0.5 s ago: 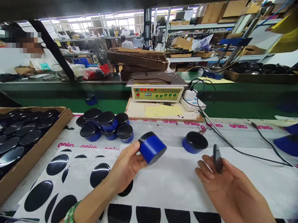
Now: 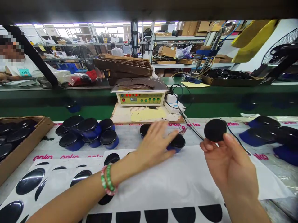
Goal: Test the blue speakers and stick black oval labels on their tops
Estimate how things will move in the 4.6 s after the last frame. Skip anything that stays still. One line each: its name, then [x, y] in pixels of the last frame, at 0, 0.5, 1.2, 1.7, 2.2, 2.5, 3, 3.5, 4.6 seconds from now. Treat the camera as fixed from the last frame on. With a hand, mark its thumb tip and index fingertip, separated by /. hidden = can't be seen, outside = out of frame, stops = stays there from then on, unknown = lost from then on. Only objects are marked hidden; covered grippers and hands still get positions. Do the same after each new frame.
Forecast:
blue speaker with black top: [146, 131] [146, 131] [146, 131] [146, 131] [146, 131] [146, 131] [146, 131] [146, 131] [195, 152]
blue speaker with black top: [176, 143] [198, 183] [180, 180] [156, 182] [160, 189] [161, 190] [161, 191] [160, 187] [96, 107]
black oval label: [216, 130] [188, 146] [199, 152] [194, 162] [162, 186] [162, 186] [161, 187] [161, 184] hidden
left hand: [171, 147]/[175, 129] [189, 199]/[199, 169] [163, 201]/[162, 164] [154, 198]/[144, 160] [152, 201]/[147, 164] [152, 199]/[147, 165] [152, 198]/[147, 164] [151, 195]/[153, 163] [109, 92]/[108, 90]
right hand: [222, 132]/[222, 139] [203, 153]/[195, 155] [205, 161]/[194, 160] [195, 156]/[182, 156] [159, 169]/[157, 172] [158, 171]/[160, 181] [158, 173]/[161, 181] [162, 163]/[177, 168] [209, 139]/[195, 133]

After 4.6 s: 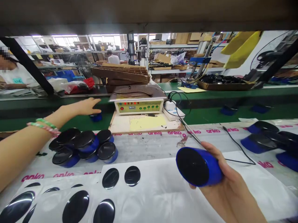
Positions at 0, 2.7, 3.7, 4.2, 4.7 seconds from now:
blue speaker with black top: [199, 167] [126, 190] outside hidden hidden
left hand: [106, 103]/[105, 101] [128, 204]/[102, 169] outside unknown
right hand: [213, 154]/[197, 146] [112, 137]/[117, 140] unknown

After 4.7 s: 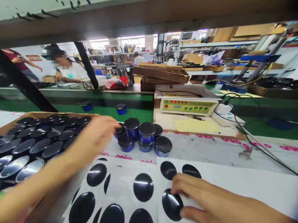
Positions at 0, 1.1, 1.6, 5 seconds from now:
blue speaker with black top: [147, 133] [150, 133] [216, 216] [117, 113]
blue speaker with black top: [132, 127] [132, 127] [132, 127] [218, 218]
black oval label: [172, 204] outside [239, 216] [117, 110]
black oval label: [192, 172] [192, 172] [192, 172] outside
left hand: [109, 130]/[115, 126] [166, 141]/[158, 128] outside/[200, 178] outside/[204, 182]

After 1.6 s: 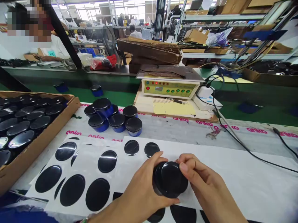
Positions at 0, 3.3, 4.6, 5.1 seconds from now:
blue speaker with black top: [167, 180] [87, 94] stops
blue speaker with black top: [103, 107] [158, 181] stops
black oval label: [174, 179] [89, 90] stops
black oval label: [152, 149] [194, 185] [160, 179] [158, 180]
left hand: [175, 204]/[160, 152] [160, 191]/[157, 154] [168, 193]/[156, 155] [162, 191]/[170, 167]
right hand: [181, 163]/[184, 179] [209, 169]/[213, 178] [170, 168]/[177, 183] [181, 157]/[200, 169]

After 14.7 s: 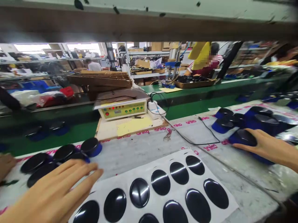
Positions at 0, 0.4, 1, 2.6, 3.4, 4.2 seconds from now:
sheet of black oval labels: [149, 192] [130, 216] outside [127, 215] [126, 203] [126, 203]
right hand: [236, 137]/[243, 134] [189, 203]/[185, 185] [160, 207]/[162, 205] unknown

